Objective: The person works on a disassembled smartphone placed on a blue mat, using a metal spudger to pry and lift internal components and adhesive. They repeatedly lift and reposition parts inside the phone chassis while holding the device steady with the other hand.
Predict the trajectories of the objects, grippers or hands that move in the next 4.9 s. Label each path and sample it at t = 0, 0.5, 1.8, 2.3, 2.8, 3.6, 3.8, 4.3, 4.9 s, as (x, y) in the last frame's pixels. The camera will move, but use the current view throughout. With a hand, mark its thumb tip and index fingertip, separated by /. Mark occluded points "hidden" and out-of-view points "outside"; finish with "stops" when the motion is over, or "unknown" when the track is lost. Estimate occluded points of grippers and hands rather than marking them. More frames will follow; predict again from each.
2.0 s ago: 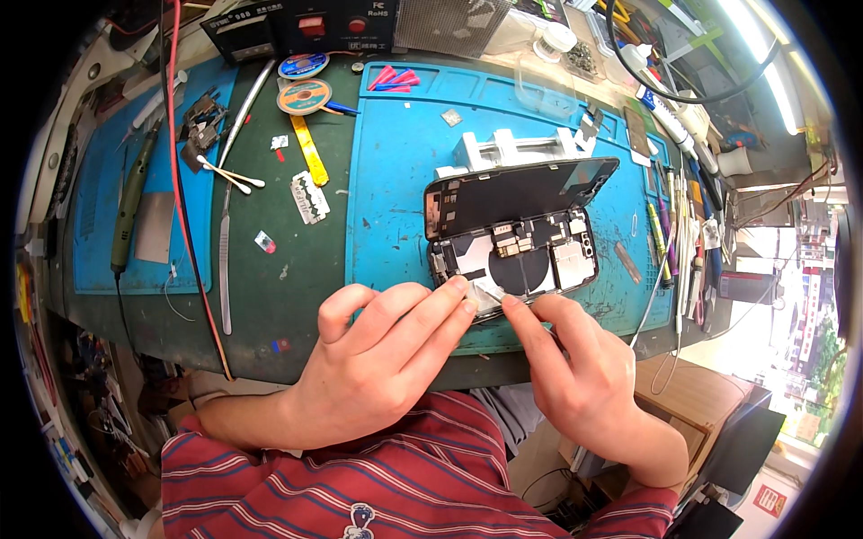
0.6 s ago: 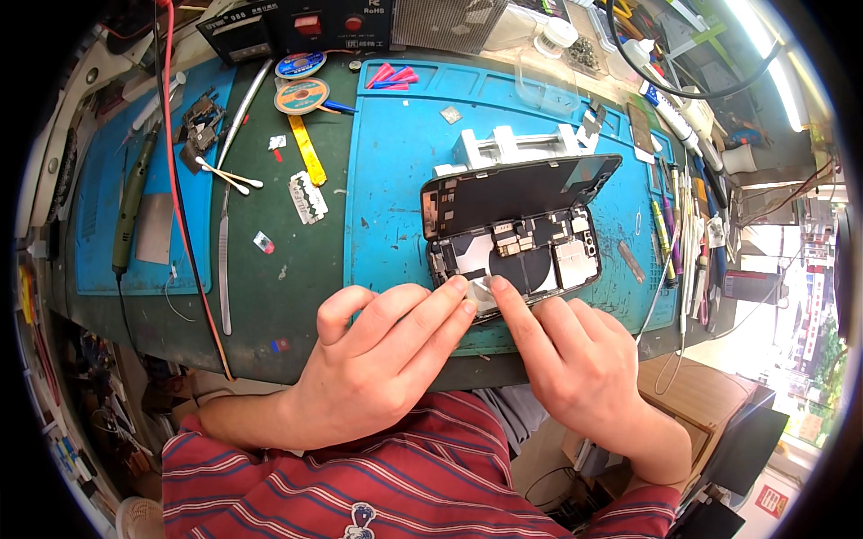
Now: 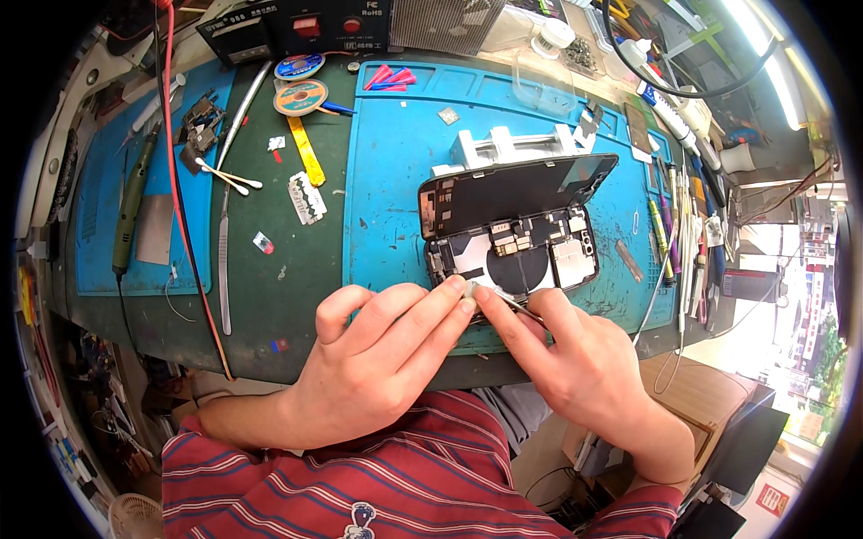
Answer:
thin metal spudger: (523, 310) (530, 307) (520, 305) (526, 305) (528, 302) (533, 297) (532, 297) (537, 296) (540, 294)
right hand: (529, 337)/(482, 289) (531, 330)/(493, 281) (531, 335)/(482, 287) (531, 329)/(486, 282) (534, 328)/(491, 279) (536, 327)/(497, 276) (535, 327)/(497, 276) (538, 325)/(502, 272) (541, 326)/(504, 267)

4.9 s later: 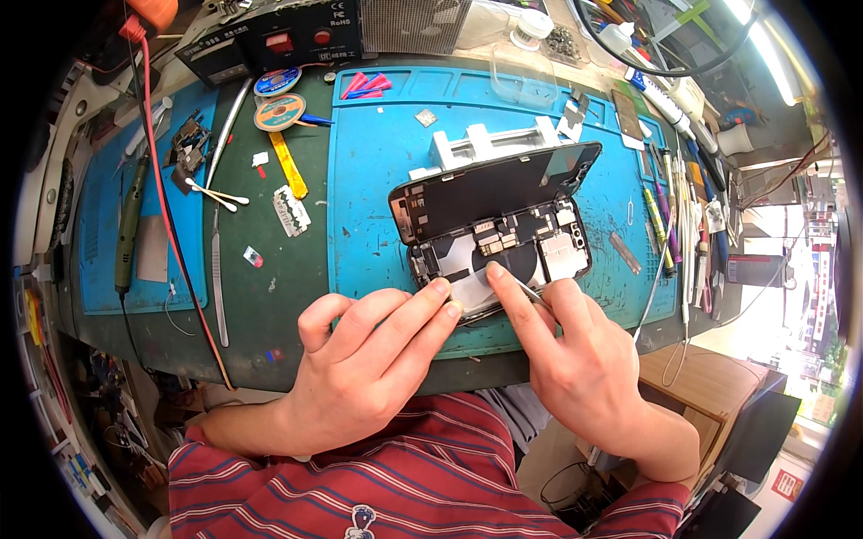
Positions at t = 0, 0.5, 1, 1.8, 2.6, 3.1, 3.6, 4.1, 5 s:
thin metal spudger: (533, 292) (534, 291) (535, 290) (509, 297) (511, 300) (516, 298) (518, 299) (519, 299) hidden
right hand: (536, 325)/(493, 267) (537, 324)/(496, 263) (540, 321)/(499, 263) (517, 345)/(482, 287) (522, 341)/(475, 284) (524, 334)/(479, 280) (526, 333)/(484, 282) (527, 334)/(486, 283) (528, 339)/(492, 290)

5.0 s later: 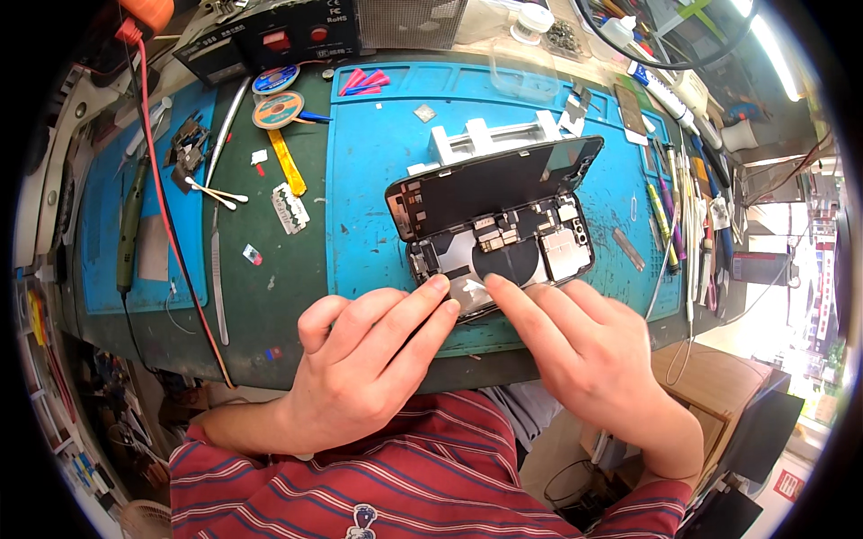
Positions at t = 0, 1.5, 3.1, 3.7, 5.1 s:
thin metal spudger: hidden (507, 284) (469, 289) (454, 290) (479, 293)
white adhesive strip: (471, 290) (466, 293) (451, 292) (437, 290) (442, 299)
left hand: (407, 338)/(441, 306) (416, 349)/(446, 312) (420, 348)/(446, 316) (405, 347)/(453, 315) (412, 339)/(454, 318)
right hand: (531, 337)/(494, 288) (539, 313)/(477, 292) (527, 308)/(488, 279) (513, 303)/(474, 277) (502, 288)/(496, 278)

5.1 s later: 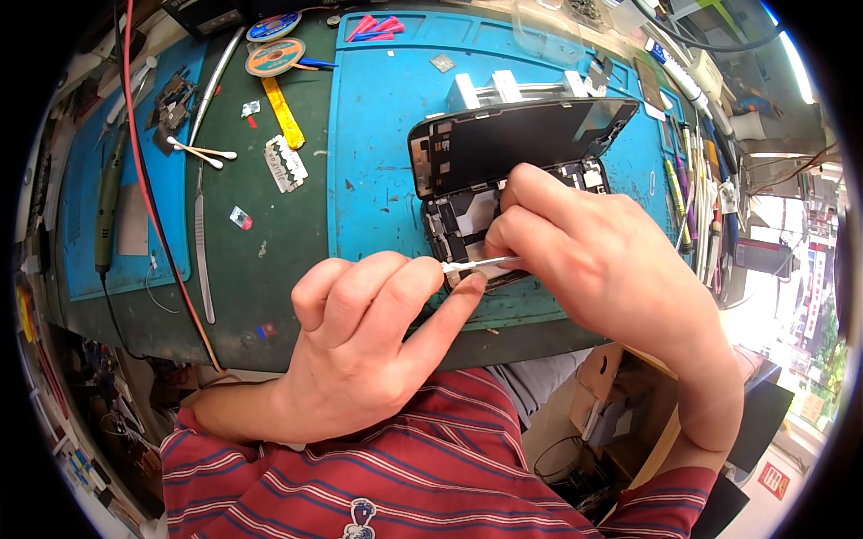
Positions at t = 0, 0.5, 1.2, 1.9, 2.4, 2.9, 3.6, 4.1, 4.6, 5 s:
thin metal spudger: (496, 261) (545, 253) (526, 392) (513, 420) (549, 247) (542, 260) (556, 259) (550, 254) (546, 257) (542, 256)
white adhesive strip: (456, 267) (509, 251) hidden hidden (526, 249) (519, 259) (522, 261) (510, 253) (521, 260) (519, 257)
left hand: (418, 311)/(467, 288) (408, 321)/(471, 284) (483, 401)/(497, 385) (489, 432)/(495, 412) (449, 322)/(472, 271) (453, 330)/(472, 273) (451, 330)/(472, 272) (452, 328)/(474, 274) (444, 324)/(475, 285) (440, 321)/(472, 284)
right hand: (521, 256)/(516, 245) (568, 272)/(534, 235) (522, 394)/(527, 376) (534, 417)/(527, 403) (596, 271)/(569, 239) (598, 282)/(558, 245) (583, 290)/(541, 265) (579, 268)/(518, 256) (596, 283)/(570, 243) (588, 282)/(564, 242)

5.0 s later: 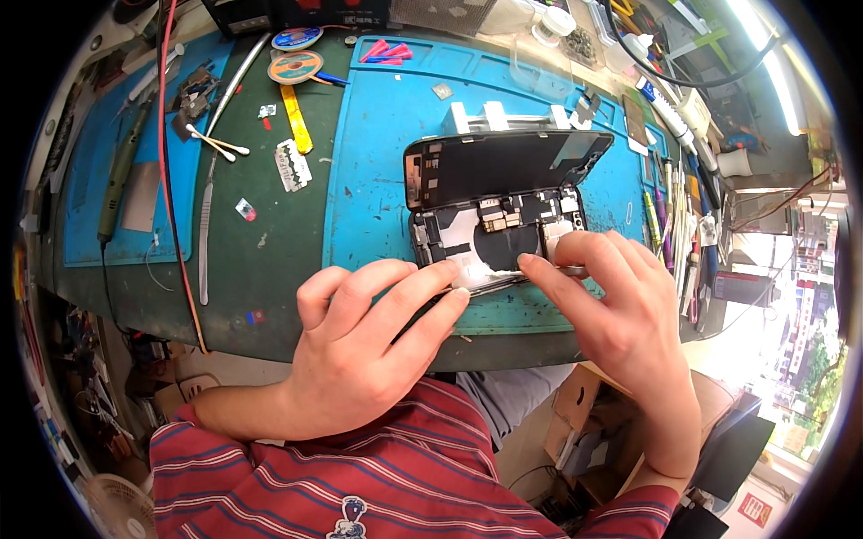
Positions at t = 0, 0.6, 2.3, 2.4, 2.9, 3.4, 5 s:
right hand: (561, 301)/(540, 261) (562, 303)/(545, 274) (566, 284)/(542, 262) (566, 284)/(543, 262) (565, 287)/(544, 264) (560, 287)/(533, 265) (547, 290)/(530, 266)

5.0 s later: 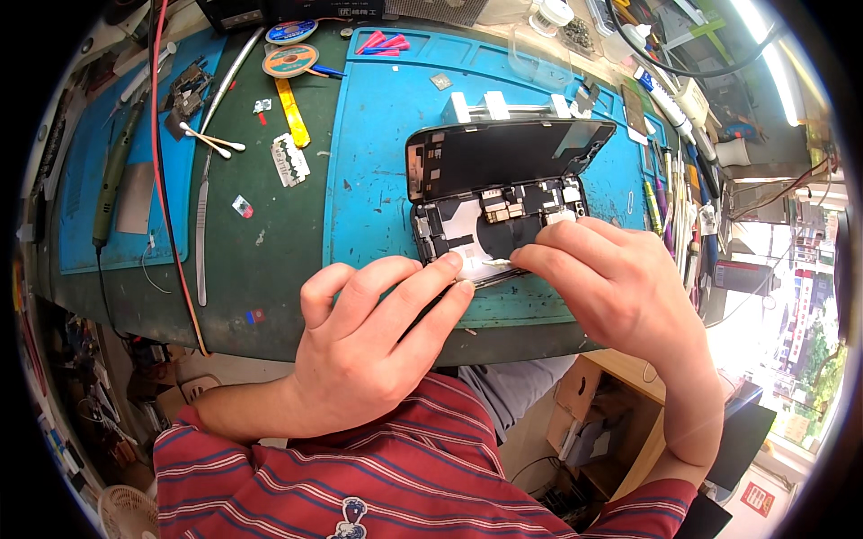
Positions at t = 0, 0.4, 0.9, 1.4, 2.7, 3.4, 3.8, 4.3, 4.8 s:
thin metal spudger: (511, 263) (506, 261) (523, 250) (501, 373) (536, 398) (514, 387) (507, 384) (499, 398) (493, 408)
white adhesive strip: (496, 261) (489, 261) (497, 246) (496, 347) (541, 387) (521, 374) (515, 369) stops
right hand: (551, 281)/(533, 257) (547, 281)/(530, 254) (549, 269)/(531, 242) (503, 390)/(473, 374) (519, 417)/(514, 406) (496, 409)/(493, 388) (492, 408)/(484, 388) (489, 406)/(488, 390) (482, 410)/(477, 410)

